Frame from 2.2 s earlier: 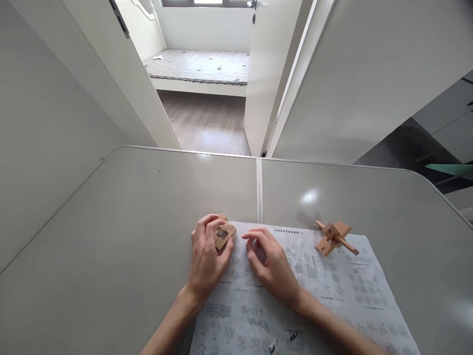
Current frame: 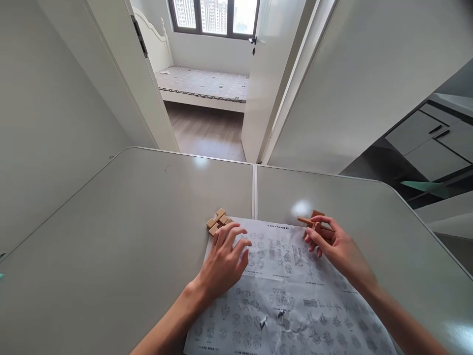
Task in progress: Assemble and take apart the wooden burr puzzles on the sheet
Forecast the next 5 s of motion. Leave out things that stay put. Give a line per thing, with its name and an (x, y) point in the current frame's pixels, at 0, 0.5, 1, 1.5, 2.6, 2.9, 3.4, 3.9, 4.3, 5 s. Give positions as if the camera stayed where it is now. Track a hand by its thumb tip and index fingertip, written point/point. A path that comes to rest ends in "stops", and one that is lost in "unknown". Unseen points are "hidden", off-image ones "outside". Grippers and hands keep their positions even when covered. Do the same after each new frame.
notched wooden puzzle slat marked 1: (313, 224) (295, 218) (255, 236) (251, 249) (252, 248) (254, 250) (255, 251) stops
slotted wooden puzzle slat marked 2: (321, 227) (293, 219) (259, 231) (248, 240) (253, 240) (252, 246) (253, 246) (252, 245) (252, 249) (252, 255)
notched wooden puzzle slat marked 3: (318, 219) (294, 213) (253, 229) (254, 239) (251, 253) (255, 256) (256, 254) (256, 254) (259, 258) (262, 261)
left hand: (243, 248)/(250, 248) (243, 246)/(250, 247) (251, 261)/(241, 225) (261, 270)/(245, 220) (253, 262)/(256, 229) (258, 271)/(254, 227) (258, 268)/(257, 225) (260, 269)/(256, 225) (269, 282)/(254, 225) (260, 273)/(255, 230)
right hand: (307, 228)/(310, 223) (305, 221)/(302, 230) (269, 238)/(261, 234) (259, 248)/(255, 252) (266, 242)/(261, 249) (261, 246)/(263, 260) (264, 242)/(270, 260) (264, 242)/(270, 260) (264, 244)/(268, 262) (264, 245)/(266, 263)

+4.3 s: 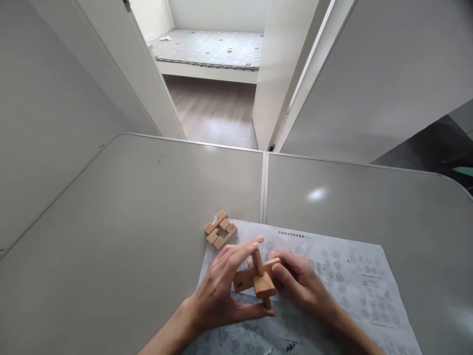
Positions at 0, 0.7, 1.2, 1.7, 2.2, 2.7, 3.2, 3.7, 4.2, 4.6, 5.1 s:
slotted wooden puzzle slat marked 2: (255, 275) (254, 284) (255, 273) (256, 273) (257, 273) (256, 266) (253, 262) (253, 263) (252, 267) (254, 266) (256, 264)
notched wooden puzzle slat marked 3: (264, 285) (268, 289) (258, 279) (262, 278) (261, 272) (257, 264) stops
left hand: (276, 315)/(258, 246) (265, 300)/(260, 255) (264, 296)/(256, 237) (268, 295)/(256, 242) (276, 313)/(258, 249) (272, 304)/(254, 243) (268, 290)/(253, 237) (268, 288)/(254, 240) (268, 291)/(252, 243) (272, 297)/(254, 245) (270, 289)/(254, 244)
right hand: (272, 266)/(275, 285) (271, 267)/(273, 284) (279, 266)/(269, 265) (268, 272)/(268, 272) (268, 272)/(271, 276) (270, 265)/(269, 271) (269, 261)/(262, 262) (269, 259)/(261, 258) (269, 261)/(261, 262) stops

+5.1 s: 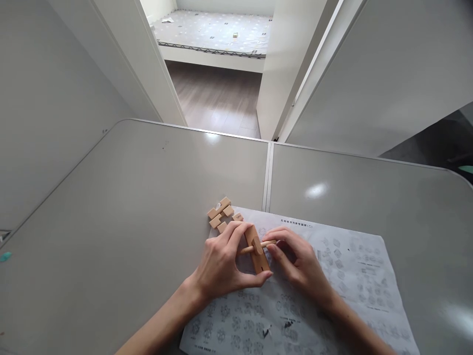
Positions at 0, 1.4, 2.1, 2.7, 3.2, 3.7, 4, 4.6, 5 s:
notched wooden puzzle slat marked 1: (256, 250) (253, 251) (254, 254) (259, 257) (261, 257) (263, 262) (264, 263) (262, 267) (261, 265)
slotted wooden puzzle slat marked 2: (256, 248) (255, 245) (256, 248) (255, 248) (257, 250) (258, 255) (259, 254) (258, 260) (257, 260)
notched wooden puzzle slat marked 3: (257, 246) (249, 235) (253, 246) (257, 241) (259, 243) (259, 248) (261, 248) (260, 259) (257, 261)
left hand: (270, 271)/(255, 229) (248, 248)/(248, 214) (256, 252)/(251, 228) (269, 278)/(246, 223) (273, 282)/(251, 232) (275, 298)/(253, 233) (274, 293)/(251, 231) (274, 304)/(253, 236) (271, 303)/(255, 241)
right hand: (271, 244)/(263, 246) (274, 253)/(271, 246) (271, 257)/(271, 260) (268, 256)/(273, 269) (274, 254)/(274, 272) (272, 256)/(271, 268) (276, 255)/(271, 267) (275, 262)/(269, 266) (274, 261)/(268, 261)

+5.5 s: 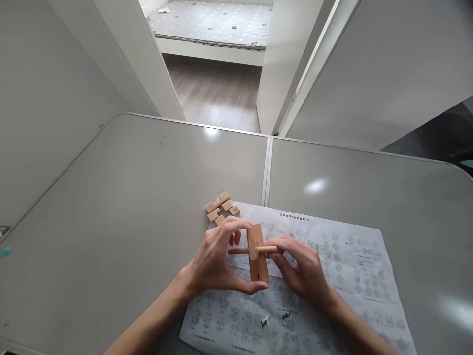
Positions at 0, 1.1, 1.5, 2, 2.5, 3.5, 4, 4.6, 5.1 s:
notched wooden puzzle slat marked 1: (257, 256) (271, 250) (270, 246) (279, 243) (275, 259) (280, 260) (272, 263) (270, 263) (262, 255)
slotted wooden puzzle slat marked 2: (253, 250) (265, 263) (273, 258) (279, 256) (273, 251) (275, 256) (272, 250) (270, 249) (264, 259)
notched wooden puzzle slat marked 3: (253, 250) (259, 241) (262, 240) (268, 251) (263, 253) (263, 251) (258, 257) (256, 256) (253, 255)
left hand: (269, 290)/(253, 231) (270, 273)/(260, 252) (267, 268)/(267, 252) (263, 267)/(268, 239) (269, 296)/(265, 227) (263, 248)/(267, 246) (276, 286)/(268, 239) (274, 283)/(264, 237) (263, 261)/(256, 229)
right hand: (272, 250)/(263, 252) (270, 289)/(263, 225) (267, 285)/(254, 231) (262, 278)/(268, 227) (256, 268)/(272, 238) (261, 265)/(273, 235) (258, 273)/(268, 251) (260, 274)/(271, 259) (259, 262)/(260, 253)

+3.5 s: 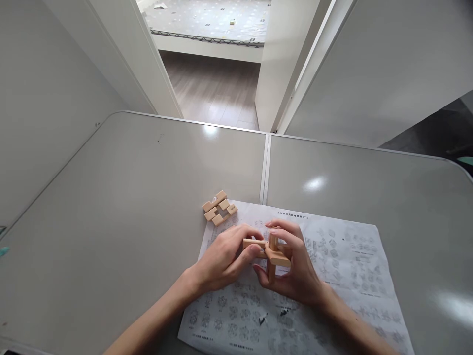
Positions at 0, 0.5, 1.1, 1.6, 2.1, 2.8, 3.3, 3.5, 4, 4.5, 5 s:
notched wooden puzzle slat marked 1: (277, 256) (269, 260) (267, 259) (258, 252) (254, 238) (245, 223) (243, 218) (252, 228) (247, 228) (242, 222) (242, 222)
slotted wooden puzzle slat marked 2: (272, 253) (270, 247) (268, 246) (261, 256) (261, 236) (258, 236) (278, 227) (280, 224) (280, 223) (279, 222) (268, 239)
notched wooden puzzle slat marked 3: (260, 248) (256, 255) (253, 253) (250, 252) (245, 245) (251, 245) (267, 230) (271, 226) (271, 225) (270, 224) (256, 245)
left hand: (260, 245)/(264, 243) (273, 282)/(265, 236) (272, 280)/(262, 235) (260, 258)/(254, 227) (254, 249)/(250, 219) (238, 234)/(242, 211) (246, 237)/(234, 208) (258, 252)/(241, 213) (248, 245)/(246, 215) (237, 238)/(245, 216) (251, 245)/(252, 250)
right hand: (259, 262)/(270, 232) (256, 270)/(265, 248) (257, 271)/(268, 256) (256, 259)/(257, 250) (269, 251)/(260, 227) (271, 247)/(258, 229) (278, 236)/(277, 216) (280, 234)/(280, 214) (280, 231)/(280, 212) (280, 232)/(280, 212) (269, 248)/(267, 232)

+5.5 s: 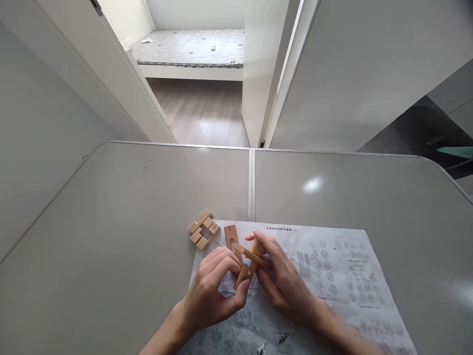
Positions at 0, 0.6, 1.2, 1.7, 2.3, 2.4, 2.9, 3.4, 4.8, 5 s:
slotted wooden puzzle slat marked 2: (256, 257) (252, 254) (258, 248) (259, 246) (257, 245) (258, 245) (258, 244) (259, 242) (264, 234) (261, 236)
notched wooden puzzle slat marked 3: (249, 264) (251, 260) (252, 267) (249, 267) (251, 268) (252, 269) (252, 270) (252, 267) (244, 262) (234, 247)
left hand: (242, 274)/(238, 286) (244, 273)/(236, 290) (243, 278)/(236, 294) (236, 276)/(229, 291) (239, 275)/(230, 290) (240, 277)/(230, 293) (242, 281)/(229, 293) (241, 278)/(230, 290) (235, 271)/(222, 287) (228, 257)/(219, 275)
right hand: (261, 266)/(253, 234) (261, 261)/(256, 230) (264, 257)/(253, 246) (262, 257)/(251, 243) (267, 255)/(257, 244) (267, 255)/(256, 243) (268, 253)/(257, 246) (268, 251)/(258, 245) (271, 245)/(262, 236) (266, 247)/(258, 236)

